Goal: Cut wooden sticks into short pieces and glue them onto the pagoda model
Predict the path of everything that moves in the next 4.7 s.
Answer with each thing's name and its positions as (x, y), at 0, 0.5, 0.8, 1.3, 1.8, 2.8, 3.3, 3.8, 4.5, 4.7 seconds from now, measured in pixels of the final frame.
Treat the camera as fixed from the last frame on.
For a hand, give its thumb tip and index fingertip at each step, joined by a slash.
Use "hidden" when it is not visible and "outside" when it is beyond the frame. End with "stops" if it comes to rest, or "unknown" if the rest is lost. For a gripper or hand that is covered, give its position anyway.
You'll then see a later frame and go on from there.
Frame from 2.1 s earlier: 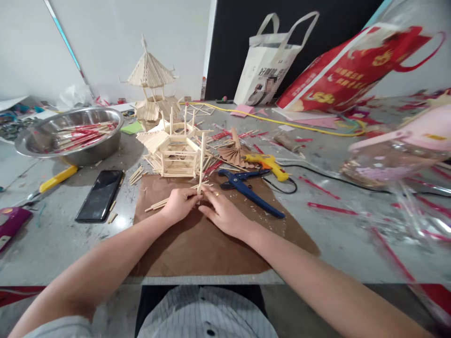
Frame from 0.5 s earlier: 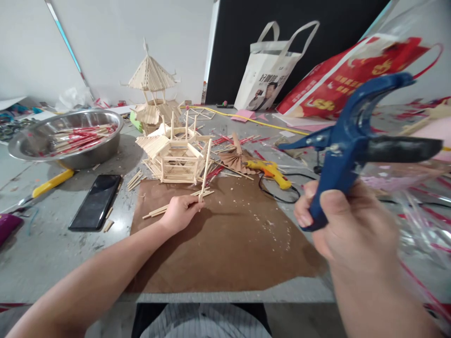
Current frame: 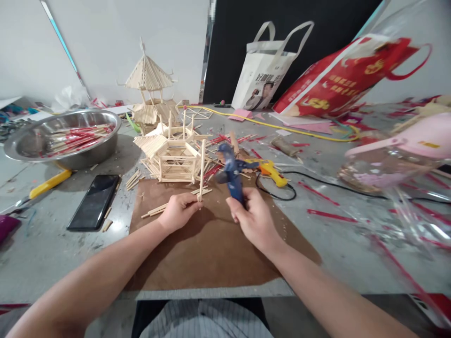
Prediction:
blue pipe cutter: (234, 171) (207, 188) (211, 192) (211, 192) (209, 187) (266, 169) (265, 180) (274, 170) (252, 182) (250, 184)
wooden stick: (202, 170) (212, 173) (211, 171) (212, 172) (211, 171) (225, 174) (242, 188) (193, 145) (209, 161) (210, 168)
short wooden stick piece: (199, 199) (204, 205) (203, 205) (203, 204) (202, 204) (212, 211) (228, 226) (196, 189) (202, 198) (207, 203)
left hand: (203, 204)/(204, 208) (209, 209)/(209, 216) (208, 208)/(204, 217) (207, 208)/(202, 215) (207, 207)/(204, 216) (219, 216)/(219, 219) (236, 233)/(235, 237) (205, 196)/(208, 200) (207, 203)/(208, 204) (213, 207)/(212, 213)
right hand: (230, 198)/(235, 197) (222, 215)/(214, 198) (242, 217)/(235, 198) (270, 195)/(275, 202) (216, 201)/(216, 192) (261, 179)/(259, 179) (251, 179)/(235, 175) (246, 193)/(239, 168) (237, 209)/(234, 187) (232, 198)/(229, 187)

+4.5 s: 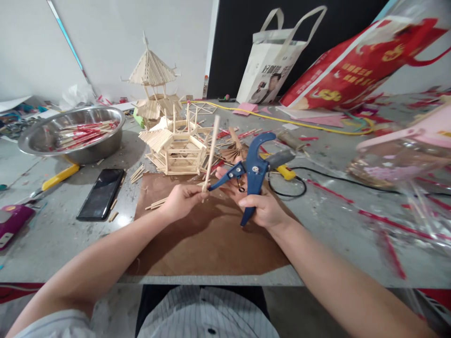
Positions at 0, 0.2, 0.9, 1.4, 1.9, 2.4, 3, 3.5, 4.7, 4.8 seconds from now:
blue pipe cutter: (252, 172) (251, 175) (229, 191) (236, 200) (239, 177) (225, 188) (219, 191) (218, 191) (237, 218) (237, 217)
wooden stick: (211, 154) (212, 160) (222, 168) (219, 174) (210, 160) (216, 159) (231, 161) (232, 162) (220, 192) (220, 192)
short wooden stick piece: (204, 190) (209, 195) (212, 199) (212, 201) (202, 193) hidden hidden hidden (206, 217) (207, 216)
left hand: (208, 194)/(210, 196) (214, 199)/(214, 205) (216, 205)/(217, 207) (217, 207)/(215, 213) (207, 198)/(203, 207) (193, 190)/(191, 198) (197, 194)/(194, 196) (197, 196)/(196, 200) (214, 217)/(211, 223) (213, 217)/(210, 223)
right hand: (238, 200)/(235, 178) (234, 190)/(231, 178) (219, 199)/(218, 192) (217, 202)/(217, 196) (234, 189)/(234, 175) (235, 199)/(229, 182) (229, 203)/(223, 186) (230, 203)/(224, 185) (222, 201)/(249, 232) (221, 201)/(249, 232)

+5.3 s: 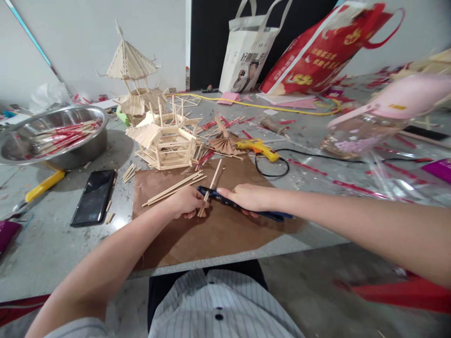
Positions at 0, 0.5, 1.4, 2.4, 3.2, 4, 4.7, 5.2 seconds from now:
blue pipe cutter: (231, 202) (232, 202) (233, 204) (234, 207) (226, 181) (247, 188) stops
wooden stick: (212, 182) (212, 183) (213, 183) (213, 185) hidden hidden (215, 150) (202, 157)
short wooden stick piece: (203, 206) (203, 206) (202, 205) (202, 205) (199, 196) hidden hidden hidden
left hand: (209, 206)/(207, 211) (209, 206)/(207, 212) (209, 206)/(206, 213) (209, 206)/(205, 211) (208, 196)/(203, 205) (199, 189)/(200, 193) (129, 174)/(127, 173) (141, 177)/(139, 179)
right hand: (215, 189)/(243, 215) (215, 188)/(242, 215) (216, 188)/(241, 216) (217, 188)/(242, 217) (229, 181)/(242, 189) (223, 160)/(222, 155) (231, 153)/(231, 153) (207, 171)/(210, 173)

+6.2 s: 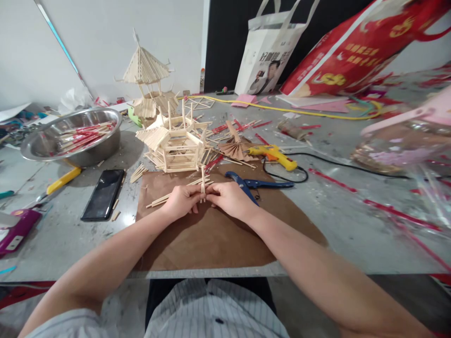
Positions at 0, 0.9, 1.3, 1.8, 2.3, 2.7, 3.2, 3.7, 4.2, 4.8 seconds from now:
blue pipe cutter: (248, 186) (248, 186) (248, 186) (248, 186) (253, 193) (262, 177) (231, 176) (231, 183) (257, 214) (238, 219)
wooden stick: (203, 182) (210, 179) (211, 181) (200, 178) (200, 179) (208, 184) (204, 183) (215, 193) (207, 197) (208, 200)
short wooden stick piece: (202, 192) hidden hidden (198, 196) (198, 197) (205, 202) (207, 205) (212, 214) (201, 214) (200, 216)
left hand: (205, 196)/(210, 191) (206, 197)/(207, 203) (209, 198)/(209, 203) (206, 193)/(203, 202) (205, 194)/(203, 202) (213, 203)/(212, 210) (214, 201)/(214, 208) (223, 213)/(220, 220) (209, 213)/(205, 220) (206, 218)/(200, 225)
right hand: (208, 197)/(202, 198) (206, 191)/(202, 188) (206, 191)/(204, 195) (228, 192)/(233, 183) (263, 212)/(261, 203) (269, 202)/(272, 200) (233, 198)/(233, 192) (227, 205)/(213, 193) (272, 234)/(262, 230) (254, 237)/(249, 233)

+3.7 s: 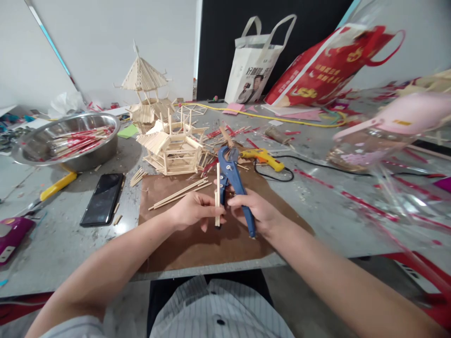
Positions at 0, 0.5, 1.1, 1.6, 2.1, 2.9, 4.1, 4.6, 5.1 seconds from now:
blue pipe cutter: (233, 182) (256, 211) (239, 216) (237, 215) (235, 214) (230, 211) (227, 210) (236, 193) (245, 178)
wooden stick: (218, 192) (209, 197) (210, 200) (210, 203) (210, 204) (210, 204) (204, 212) (204, 212) (175, 176)
short wooden stick piece: (216, 212) (203, 214) (202, 216) (203, 217) (202, 217) (202, 216) (201, 216) (201, 217) (174, 180)
left hand: (227, 210)/(223, 218) (212, 212)/(207, 220) (209, 217)/(203, 225) (209, 218)/(203, 225) (209, 218)/(204, 223) (209, 217)/(204, 222) (209, 217)/(204, 221) (209, 215)/(204, 222) (181, 178)/(179, 184)
right hand: (230, 203)/(215, 193) (270, 228)/(261, 225) (254, 232)/(249, 229) (253, 231)/(246, 227) (249, 230)/(244, 227) (225, 220)/(240, 228) (226, 220)/(238, 223) (235, 204)/(246, 200) (242, 184)/(256, 173)

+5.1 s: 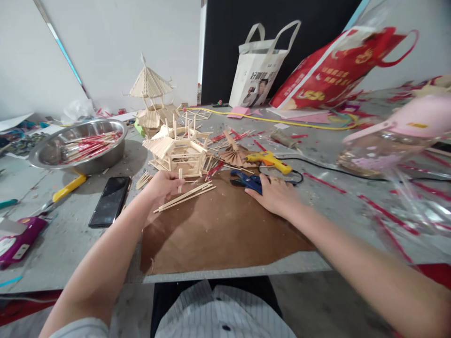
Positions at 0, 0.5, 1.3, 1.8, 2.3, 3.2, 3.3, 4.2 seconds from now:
wooden stick: (180, 179) (171, 183) (193, 183) (195, 183) hidden hidden hidden hidden
short wooden stick piece: (179, 183) (169, 187) (186, 184) (188, 185) hidden hidden hidden (200, 179)
long wooden stick: (185, 197) (185, 197) (185, 197) (185, 197) (185, 197) (194, 193) (195, 193) (203, 181)
left hand: (186, 182)/(184, 188) (178, 187)/(174, 192) (194, 185)/(193, 189) (193, 187)/(193, 191) (146, 179)/(145, 179) (187, 195)/(183, 200) (187, 197)/(184, 202) (204, 189)/(206, 191)
right hand: (248, 188)/(263, 177) (189, 182)/(190, 183) (191, 182)/(193, 185) (194, 181)/(195, 184) (234, 162)/(237, 157) (215, 189)/(214, 190) (214, 192)/(214, 191) (202, 179)/(201, 181)

